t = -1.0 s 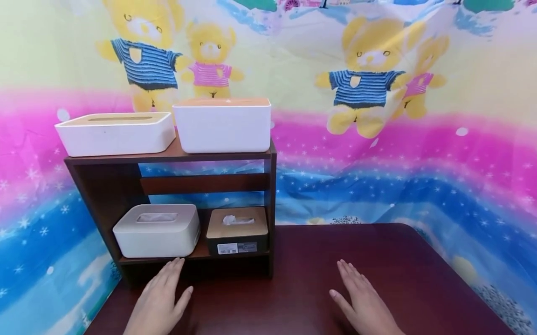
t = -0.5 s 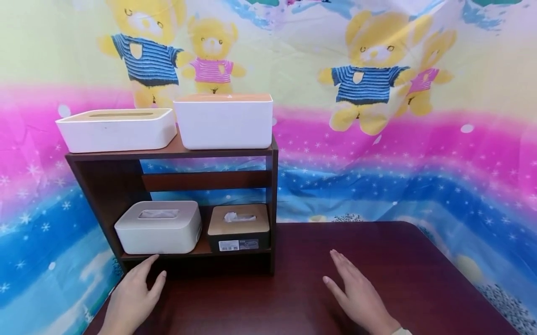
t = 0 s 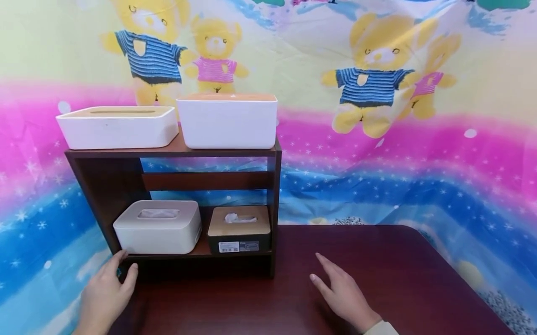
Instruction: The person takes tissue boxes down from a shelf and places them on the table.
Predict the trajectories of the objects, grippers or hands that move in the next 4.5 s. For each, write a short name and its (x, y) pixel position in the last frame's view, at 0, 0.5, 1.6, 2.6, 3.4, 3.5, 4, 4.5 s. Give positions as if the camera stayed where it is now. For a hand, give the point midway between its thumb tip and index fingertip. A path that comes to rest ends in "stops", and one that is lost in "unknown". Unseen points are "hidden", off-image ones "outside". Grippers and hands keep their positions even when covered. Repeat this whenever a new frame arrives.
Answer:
left hand: (130, 259) (116, 256) (123, 251) (132, 255) (132, 260) stops
right hand: (316, 265) (298, 258) (274, 253) stops

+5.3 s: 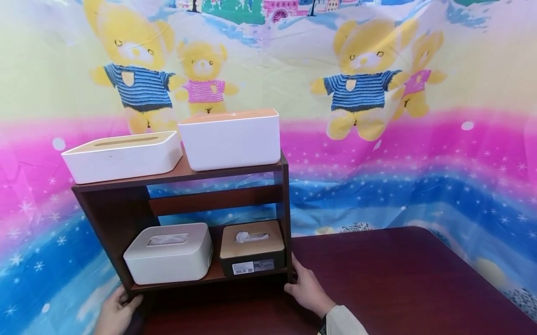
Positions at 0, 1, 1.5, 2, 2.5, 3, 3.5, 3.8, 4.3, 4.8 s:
dark wooden shelf: (194, 228) (207, 226) (214, 225) (223, 225) (232, 224) (240, 223) (246, 222) (250, 221) (257, 220) (265, 218)
tall white tissue box with orange lid: (231, 140) (246, 140) (254, 138) (264, 137) (274, 137) (283, 135) (289, 134) (294, 134) (302, 134) (311, 132)
left hand: (142, 288) (155, 286) (162, 285) (165, 281) (175, 278) (182, 276) (186, 275) (189, 274) (195, 272) (202, 271)
right hand: (288, 267) (298, 267) (305, 268) (311, 268) (319, 267) (324, 267) (328, 267) (331, 267) (337, 267) (344, 266)

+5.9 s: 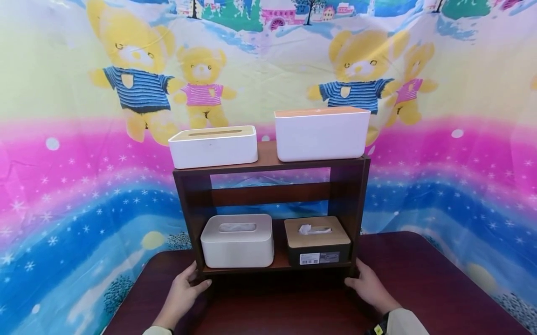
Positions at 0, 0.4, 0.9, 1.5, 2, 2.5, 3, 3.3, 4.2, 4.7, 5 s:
dark wooden shelf: (274, 217) (277, 216) (282, 215) stops
tall white tissue box with orange lid: (321, 135) (326, 134) (330, 134) stops
left hand: (209, 268) (212, 268) (216, 266) (219, 265) (219, 264) (219, 263) (220, 263) (219, 264) (222, 272) stops

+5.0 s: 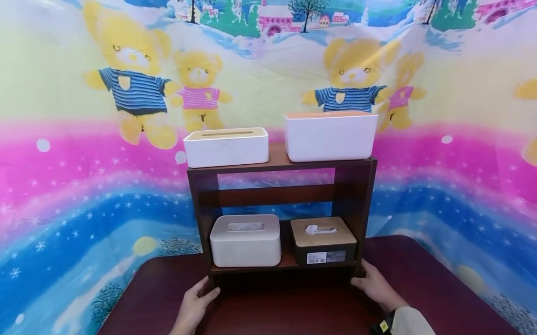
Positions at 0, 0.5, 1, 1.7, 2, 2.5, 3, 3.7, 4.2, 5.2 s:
right hand: (354, 266) (353, 266) (354, 263) (368, 255) (371, 251) (380, 245) (382, 234) (393, 212) (388, 196) (377, 173)

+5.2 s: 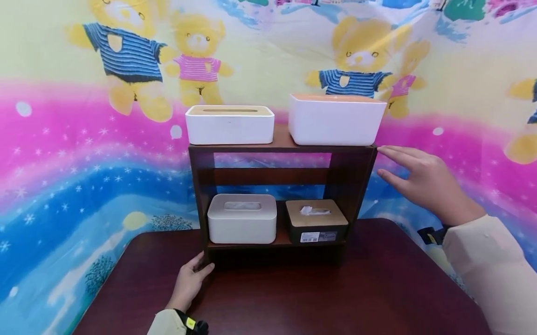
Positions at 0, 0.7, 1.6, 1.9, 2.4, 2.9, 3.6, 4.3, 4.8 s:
right hand: (383, 164) (376, 155) (358, 138) (356, 133) (349, 131) (338, 128) (330, 125) (318, 123) (315, 124)

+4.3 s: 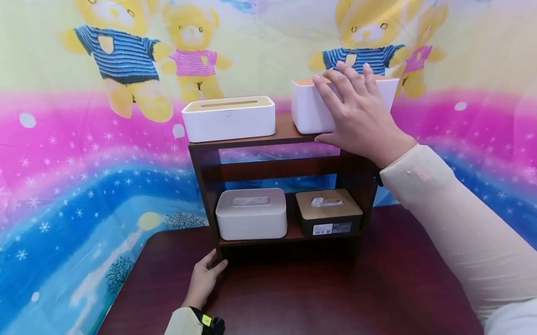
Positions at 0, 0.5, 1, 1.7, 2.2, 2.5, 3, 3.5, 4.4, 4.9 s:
tall white tissue box with orange lid: (343, 106) (343, 106) (346, 107) (346, 108) (347, 108) (349, 108) (356, 106) (370, 103) (397, 101) (406, 101)
right hand: (320, 110) (317, 112) (317, 111) (329, 112) (331, 112) (333, 112) (338, 110) (353, 108) (379, 109) (388, 110)

